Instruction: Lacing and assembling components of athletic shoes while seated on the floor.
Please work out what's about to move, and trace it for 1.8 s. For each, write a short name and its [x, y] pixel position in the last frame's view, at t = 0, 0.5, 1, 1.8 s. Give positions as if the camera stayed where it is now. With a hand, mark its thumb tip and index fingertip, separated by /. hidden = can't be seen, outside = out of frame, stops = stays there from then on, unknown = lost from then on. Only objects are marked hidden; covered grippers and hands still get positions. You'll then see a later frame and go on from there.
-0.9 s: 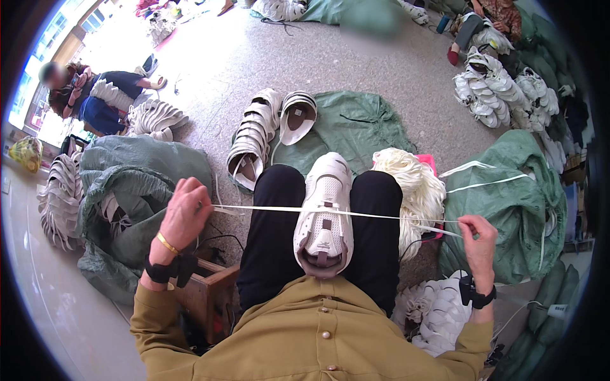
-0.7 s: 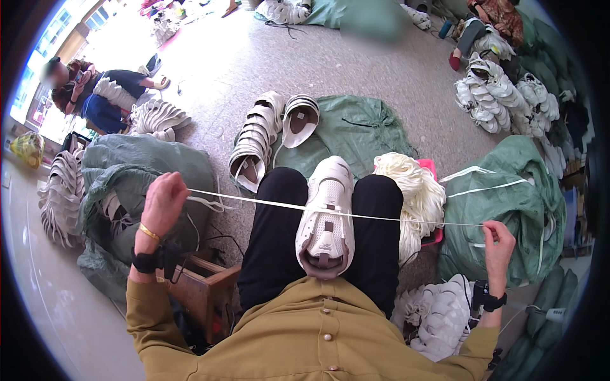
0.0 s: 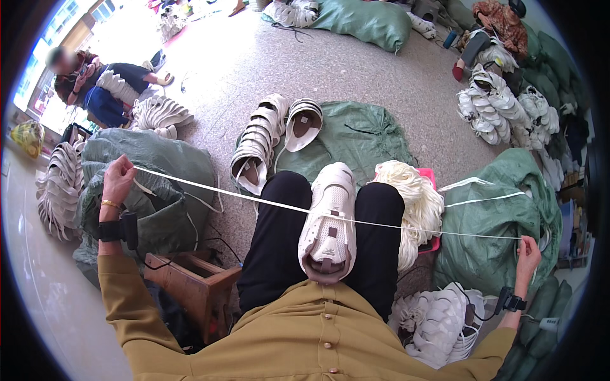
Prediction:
left hand: [133, 170]/[129, 169] [140, 164]/[138, 161] [221, 208]/[217, 210] [293, 229]/[286, 224]
right hand: [524, 239]/[523, 236] [506, 230]/[505, 234] [448, 219]/[443, 225] [357, 217]/[355, 216]

